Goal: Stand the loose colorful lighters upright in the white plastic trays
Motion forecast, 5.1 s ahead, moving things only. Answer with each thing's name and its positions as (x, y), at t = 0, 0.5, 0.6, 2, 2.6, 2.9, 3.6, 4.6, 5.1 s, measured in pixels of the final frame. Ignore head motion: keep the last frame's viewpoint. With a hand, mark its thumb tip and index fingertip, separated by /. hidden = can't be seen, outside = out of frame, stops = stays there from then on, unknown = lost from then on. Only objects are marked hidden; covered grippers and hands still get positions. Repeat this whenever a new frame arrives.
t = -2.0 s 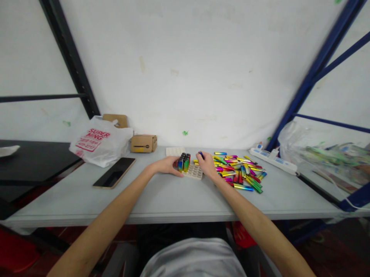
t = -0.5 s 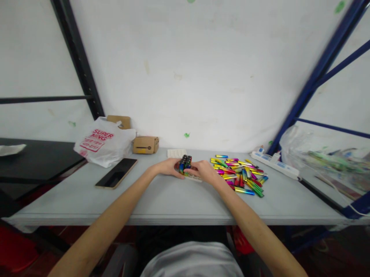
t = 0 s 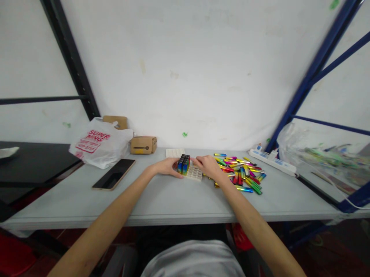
magenta and gold lighter: hidden hidden hidden (208, 155) (209, 154) (206, 157) (202, 158) (195, 162) (193, 162)
right hand: (192, 160)/(197, 166) (215, 173)/(214, 170) (214, 170)/(214, 168) (204, 154)/(208, 157) (204, 150)/(208, 160) (201, 155)/(206, 163) (196, 156)/(199, 162) (191, 163)/(194, 165) (190, 167)/(192, 165)

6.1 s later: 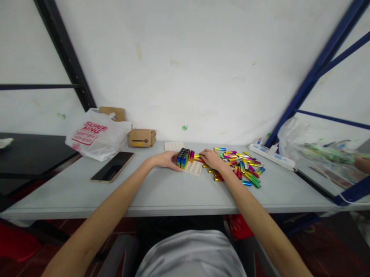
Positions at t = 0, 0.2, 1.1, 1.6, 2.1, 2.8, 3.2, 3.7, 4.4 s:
green and gold lighter: hidden (204, 156) (205, 147) (204, 148) (203, 149) (191, 157) stops
right hand: (201, 156)/(199, 156) (201, 156)/(200, 156) (204, 142)/(201, 145) unknown

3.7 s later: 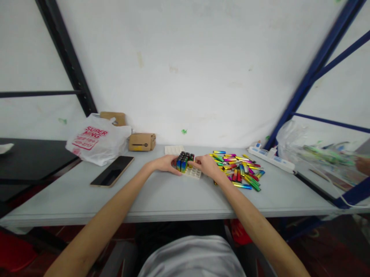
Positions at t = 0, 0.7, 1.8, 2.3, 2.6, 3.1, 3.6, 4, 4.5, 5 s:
red and gold lighter: hidden hidden (230, 171) (210, 152) (210, 153) (210, 155) (198, 161) (194, 164) (191, 164) (191, 164)
right hand: (190, 162)/(197, 166) (246, 175)/(236, 173) (234, 167)/(232, 165) (209, 145)/(206, 152) unknown

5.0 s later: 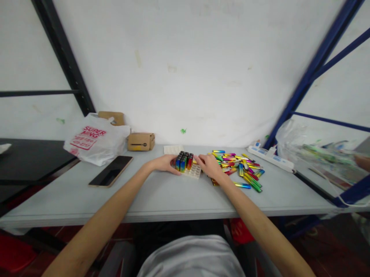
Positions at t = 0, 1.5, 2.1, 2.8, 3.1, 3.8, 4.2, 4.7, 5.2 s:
green and gold lighter: hidden (206, 162) (206, 158) (205, 157) (202, 161) (187, 164) stops
right hand: (195, 157)/(199, 165) (205, 148)/(204, 160) (205, 149)/(204, 159) (204, 148)/(202, 156) (198, 152)/(194, 156) (186, 162)/(189, 160) (185, 163)/(189, 160) (184, 166)/(188, 164) (202, 149)/(202, 151)

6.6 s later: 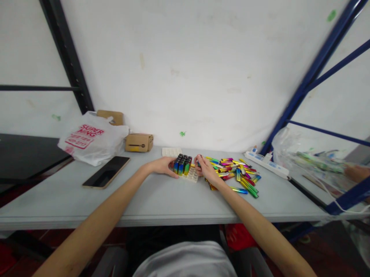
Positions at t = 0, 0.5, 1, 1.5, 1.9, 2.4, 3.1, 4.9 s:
blue and gold lighter: (199, 163) (201, 164) (200, 160) (188, 169) (186, 170) stops
left hand: (178, 178)/(181, 166) (178, 178)/(179, 166) (178, 178)/(182, 166) (178, 178)/(181, 165) (178, 178)/(182, 165) (178, 178)/(182, 166) (178, 178)/(180, 166) (174, 178)/(174, 162)
right hand: (198, 155)/(195, 164) (199, 158)/(201, 167) (195, 158)/(193, 160) (188, 167)/(190, 166) (185, 169)/(187, 168) (186, 170)/(187, 169) (209, 151)/(208, 151) (201, 149)/(199, 156)

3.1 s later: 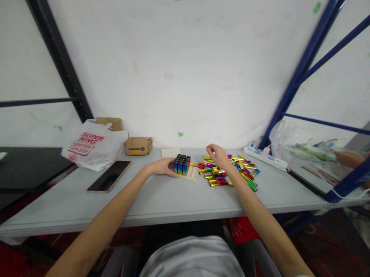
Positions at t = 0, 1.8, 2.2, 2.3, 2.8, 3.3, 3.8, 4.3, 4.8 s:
magenta and gold lighter: hidden (199, 152) (197, 155) (198, 157) (199, 154) (192, 159) (191, 162) stops
right hand: (207, 149)/(206, 150) (197, 148)/(197, 155) (191, 153)/(195, 161) (191, 154)/(197, 163) (196, 151)/(195, 157) (190, 159)/(194, 163) (189, 163)/(193, 166) (191, 166)/(192, 167) (215, 163)/(213, 164)

